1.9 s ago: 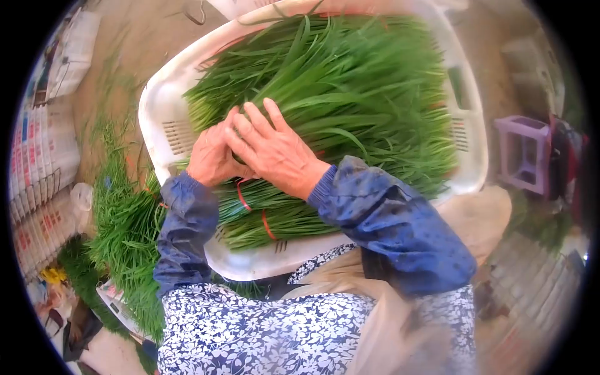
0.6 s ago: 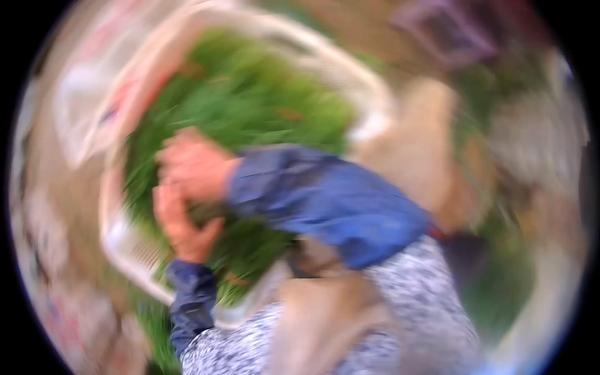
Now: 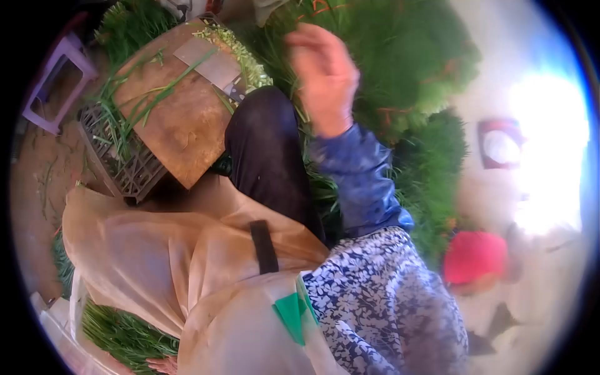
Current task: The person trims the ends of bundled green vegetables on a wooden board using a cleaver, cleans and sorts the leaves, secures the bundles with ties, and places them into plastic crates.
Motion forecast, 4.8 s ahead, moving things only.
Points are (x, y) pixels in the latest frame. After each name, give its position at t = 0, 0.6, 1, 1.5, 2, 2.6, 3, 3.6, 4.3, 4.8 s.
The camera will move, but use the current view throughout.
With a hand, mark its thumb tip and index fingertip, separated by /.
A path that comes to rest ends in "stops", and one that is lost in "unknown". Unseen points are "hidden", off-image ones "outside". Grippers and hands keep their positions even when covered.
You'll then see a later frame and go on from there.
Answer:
tied bundle of green chives: hidden (283, 78) (317, 81) (369, 48) (130, 131) (143, 112) (145, 110) (136, 117) (140, 100) (168, 92)
steel cleaver with dark handle: (211, 64) (211, 64) (211, 64) (212, 59) (213, 53) (253, 37) (241, 48) (218, 55) (250, 34) (233, 40)
left hand: (147, 344)/(133, 352) (126, 359)/(107, 358) (84, 168)/(76, 114) (338, 19)/outside (159, 132)/(149, 93) (207, 99)/(189, 52) (207, 104)/(189, 69) (203, 94)/(190, 76) (211, 84)/(195, 53) (207, 92)/(200, 50)
right hand: (295, 52)/(302, 30) (298, 108)/(309, 87) (343, 102)/(330, 94) (409, 59)/(360, 19) (220, 78)/(220, 71) (256, 44)/(255, 51) (261, 76)/(267, 74) (238, 78)/(244, 80) (258, 48)/(263, 47) (251, 66)/(255, 66)

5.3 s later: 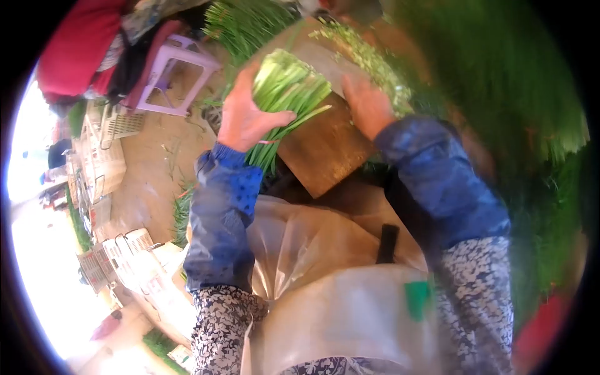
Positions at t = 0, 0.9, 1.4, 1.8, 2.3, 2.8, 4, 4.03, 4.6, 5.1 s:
tied bundle of green chives: (258, 127) (237, 222) (271, 217) (233, 217) (232, 222) (232, 219) (255, 211) (254, 208) (221, 218) (216, 207)
steel cleaver with dark handle: (328, 64) (322, 75) (318, 82) stops
left hand: (289, 112)/(265, 65) (162, 271)/(153, 255) (249, 236)/(231, 192) (215, 224)/(199, 192) (199, 235)/(176, 207) (207, 239)/(173, 209) (209, 291)/(121, 243) (212, 286)/(132, 238) (208, 224)/(168, 194) (208, 224)/(167, 192)
right hand: (358, 101)/(346, 76) (266, 267)/(241, 262) (346, 173)/(331, 172) (264, 250)/(250, 231) (276, 263)/(254, 229) (299, 261)/(269, 233) (273, 219)/(250, 199) (274, 217)/(253, 197) (275, 216)/(236, 200) (254, 236)/(225, 220)

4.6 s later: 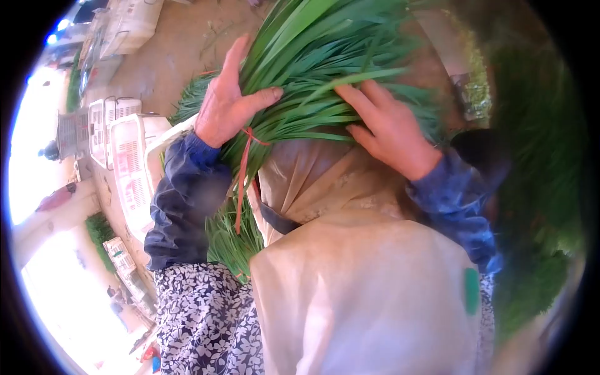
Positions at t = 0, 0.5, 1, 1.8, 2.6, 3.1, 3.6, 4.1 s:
tied bundle of green chives: (300, 94) (311, 76) (326, 82) (314, 96) (307, 93) (321, 97) (346, 127) (326, 145)
left hand: (276, 92)/(243, 35) (283, 90)/(251, 29) (278, 146)/(256, 60) (278, 143)/(257, 69) (266, 164)/(257, 152) (293, 138)/(276, 46) (284, 188)/(294, 114) (274, 199)/(258, 124)
right hand: (358, 128)/(337, 84) (332, 135)/(319, 94) (339, 150)/(333, 107) (416, 130)/(416, 124) (297, 159)/(284, 84) (326, 172)/(329, 105) (394, 87)/(373, 59) (282, 120)/(274, 121)

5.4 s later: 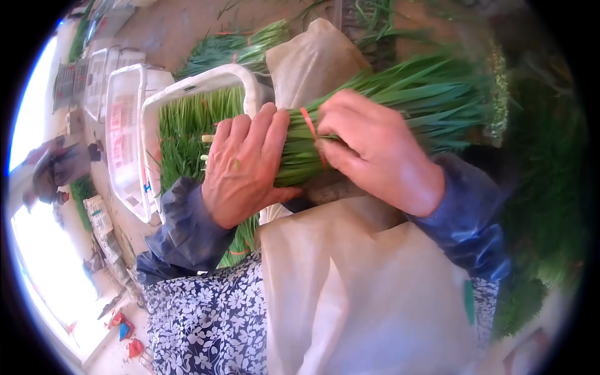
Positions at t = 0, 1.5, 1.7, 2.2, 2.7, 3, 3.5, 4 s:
tied bundle of green chives: (352, 122) (369, 136) (353, 144) (351, 140) (410, 152) (395, 110) (383, 101) (373, 120)
left hand: (281, 190)/(285, 111) (303, 184)/(319, 109) (306, 168)/(315, 149) (250, 162)/(254, 155) (400, 136)/(410, 73) (355, 86)/(367, 27) (354, 93)/(334, 16) (342, 88)/(318, 18)
right hand: (327, 144)/(324, 132) (373, 112)/(370, 106) (332, 153)/(328, 142) (342, 165)/(339, 135) (391, 214)/(391, 198) (382, 159)/(404, 117) (381, 180)/(395, 124) (409, 136)/(412, 91)

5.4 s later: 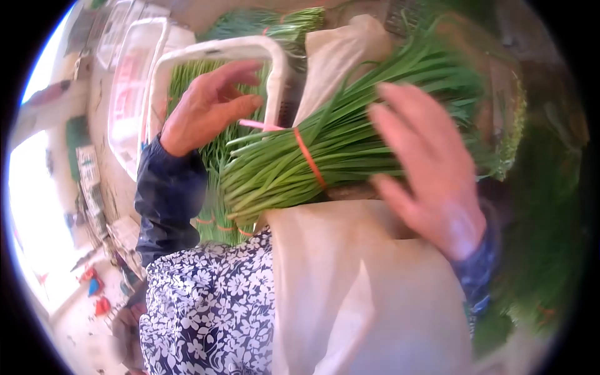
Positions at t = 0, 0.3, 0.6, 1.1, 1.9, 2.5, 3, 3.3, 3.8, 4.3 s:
tied bundle of green chives: (347, 141) (331, 140) (380, 101) (505, 34) (444, 86) (447, 68) (433, 56) (436, 66) (445, 62) (441, 77)
steel cleaver with dark handle: (502, 94) (502, 94) (502, 94) (502, 94) (504, 105) (535, 148) (515, 116) (523, 127) (522, 129) (514, 152)
left hand: (256, 101)/(257, 62) (213, 132)/(216, 114) (255, 108)/(247, 67) (493, 73)/(493, 3) (465, 113)/(486, 82) (476, 121)/(494, 87) (474, 112)/(485, 88) (484, 120)/(492, 106) (496, 121)/(503, 110) (466, 132)/(478, 106)
right hand: (393, 167)/(397, 102) (309, 186)/(260, 134) (376, 137)/(418, 37) unknown

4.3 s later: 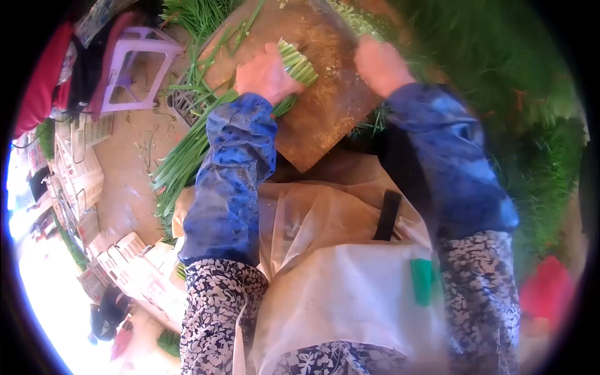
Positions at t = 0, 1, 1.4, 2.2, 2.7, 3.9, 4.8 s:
tied bundle of green chives: (225, 108) (226, 93) (96, 98) (161, 212) (182, 207) (201, 189) (211, 274)
steel cleaver with dark handle: (339, 21) (288, 19) (265, 18) (265, 18) (265, 18) (265, 18) hidden
left hand: (299, 86)/(272, 58) (256, 81)/(232, 31) (93, 86)/(70, 58) (177, 279)/(141, 264) (210, 253)/(193, 249) (208, 251)/(172, 233) (242, 304)/(179, 279)
right hand: (357, 53)/(361, 51) (316, 46)/(311, 26) (225, 59)/(219, 25) (159, 255)/(165, 263) (218, 255)/(219, 242) (238, 276)/(243, 266) (192, 309)/(173, 325)

